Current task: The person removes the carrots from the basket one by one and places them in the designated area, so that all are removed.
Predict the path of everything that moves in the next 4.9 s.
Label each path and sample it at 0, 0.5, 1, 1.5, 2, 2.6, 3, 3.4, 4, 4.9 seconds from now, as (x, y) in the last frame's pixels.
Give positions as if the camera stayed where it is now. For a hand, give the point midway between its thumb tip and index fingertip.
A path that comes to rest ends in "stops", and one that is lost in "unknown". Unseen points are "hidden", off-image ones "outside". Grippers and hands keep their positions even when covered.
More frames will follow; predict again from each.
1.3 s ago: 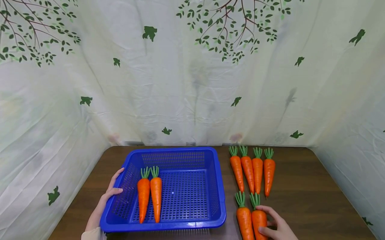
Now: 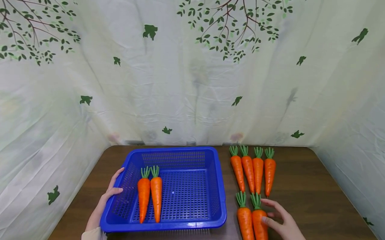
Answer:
right hand: (256, 208) (251, 200) (234, 191) (212, 181) (194, 174) (181, 169) (171, 169) (164, 167) (156, 170) (151, 181)

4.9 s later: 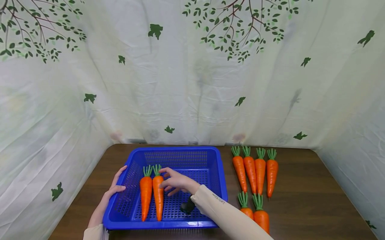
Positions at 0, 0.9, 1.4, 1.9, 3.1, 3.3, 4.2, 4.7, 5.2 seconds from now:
light orange toy carrot: (158, 193) (158, 193) (160, 192) (159, 188) (167, 173) (168, 173) (183, 175) (192, 177) (200, 180)
right hand: (154, 180) (150, 184) (151, 184) (152, 179) (161, 161) (163, 160) (177, 161) (186, 162) (194, 165)

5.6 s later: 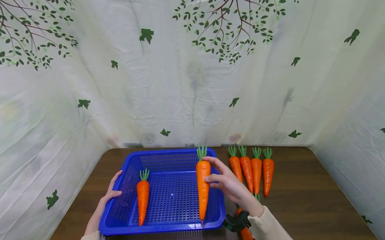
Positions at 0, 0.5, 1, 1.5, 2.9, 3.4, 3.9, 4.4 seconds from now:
light orange toy carrot: (203, 184) (220, 188) (237, 195) (248, 202) (281, 213) (282, 218) (279, 222) (277, 224)
right hand: (198, 168) (215, 170) (231, 177) (241, 184) (275, 198) (276, 205) (273, 212) (270, 217)

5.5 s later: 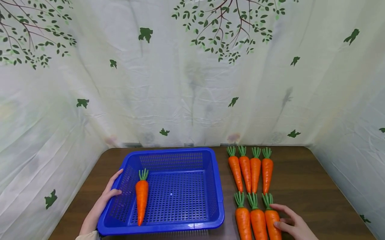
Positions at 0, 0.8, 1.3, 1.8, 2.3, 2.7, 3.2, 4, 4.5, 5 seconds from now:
right hand: (265, 212) (263, 195) (245, 184) (227, 178) (208, 176) (189, 175) (176, 173) (156, 172) (147, 174) (140, 180)

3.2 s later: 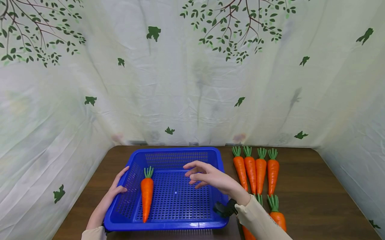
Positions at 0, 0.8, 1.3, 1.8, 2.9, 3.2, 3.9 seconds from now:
right hand: (182, 172) (161, 170) (153, 172) (146, 177) (139, 188) stops

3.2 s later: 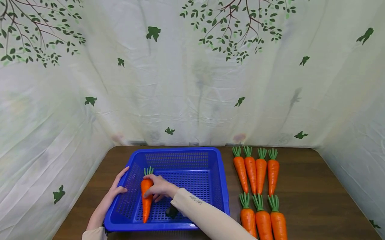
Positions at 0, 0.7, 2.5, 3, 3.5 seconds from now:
orange toy carrot: (147, 195) (148, 193) (158, 177) (166, 177) (174, 181)
right hand: (138, 188) (139, 185) (152, 165) (160, 164) (169, 167)

